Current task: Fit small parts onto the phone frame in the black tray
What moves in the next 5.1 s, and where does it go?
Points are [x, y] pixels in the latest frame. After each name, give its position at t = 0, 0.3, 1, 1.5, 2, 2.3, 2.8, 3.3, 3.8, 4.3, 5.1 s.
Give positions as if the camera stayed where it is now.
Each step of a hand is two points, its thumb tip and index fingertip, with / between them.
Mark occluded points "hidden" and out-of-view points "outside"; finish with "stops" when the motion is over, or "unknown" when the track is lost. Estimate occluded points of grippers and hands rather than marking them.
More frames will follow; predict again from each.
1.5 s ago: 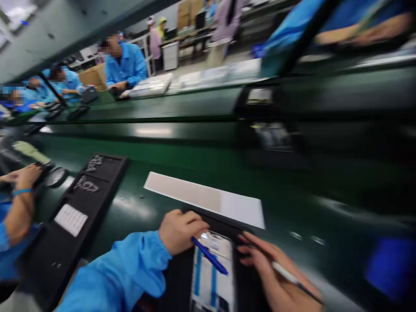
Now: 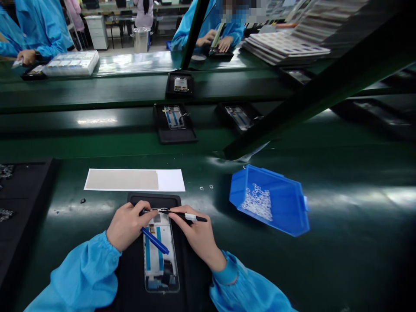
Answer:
phone frame with blue strips: [160, 251] [160, 251] [160, 251] [160, 251] [160, 251] [159, 249] [162, 267] [154, 269] [160, 267] [165, 279] [157, 293]
blue pen-shaped tool: [155, 240] [155, 240] [156, 239] [161, 232] [138, 225] [146, 234] [126, 220] [122, 215] [123, 227] [129, 227] [144, 233]
black and white tweezers: [188, 217] [190, 216] [194, 216] [190, 215] [177, 211] [188, 214] [182, 202] [183, 203] [184, 204] [184, 213] [177, 235]
left hand: [143, 213]/[156, 210] [142, 213]/[157, 209] [141, 213]/[158, 209] [141, 211]/[157, 209] [136, 207]/[138, 198] [146, 223]/[146, 197] [148, 223]/[146, 203] [146, 223]/[147, 206] [149, 229]/[149, 205] [156, 237]/[154, 207] [160, 251]/[163, 218]
right hand: [171, 211]/[170, 213] [172, 211]/[170, 213] [181, 208]/[173, 200] [179, 208]/[171, 202] [168, 208]/[164, 208] [170, 209]/[172, 207] [163, 203]/[169, 196] [165, 205]/[171, 197] [168, 207]/[171, 198] [169, 218]/[170, 206] [169, 241]/[163, 233]

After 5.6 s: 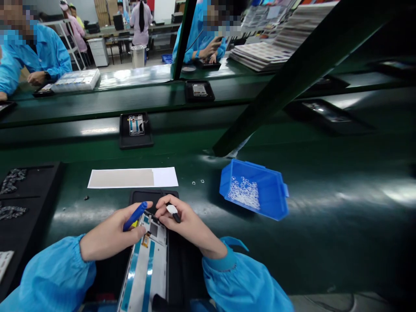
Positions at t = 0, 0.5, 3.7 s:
phone frame with blue strips: [146, 265] [151, 262] [113, 122]
blue pen-shaped tool: [135, 216] [139, 227] hidden
black and white tweezers: [172, 211] [172, 212] [178, 190]
right hand: [158, 218]/[157, 209] [158, 220]/[157, 210] [168, 185]/[168, 185]

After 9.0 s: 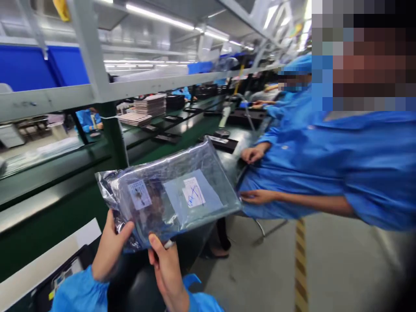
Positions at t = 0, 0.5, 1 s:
black and white tweezers: [168, 245] [151, 255] hidden
labeled antistatic plastic bag: [170, 195] [138, 217] [145, 215]
left hand: [129, 219]/[119, 203] [97, 220]/[98, 205] [79, 228]/[84, 219]
right hand: [151, 233]/[155, 239] [155, 241]/[151, 251] [154, 240]/[158, 248]

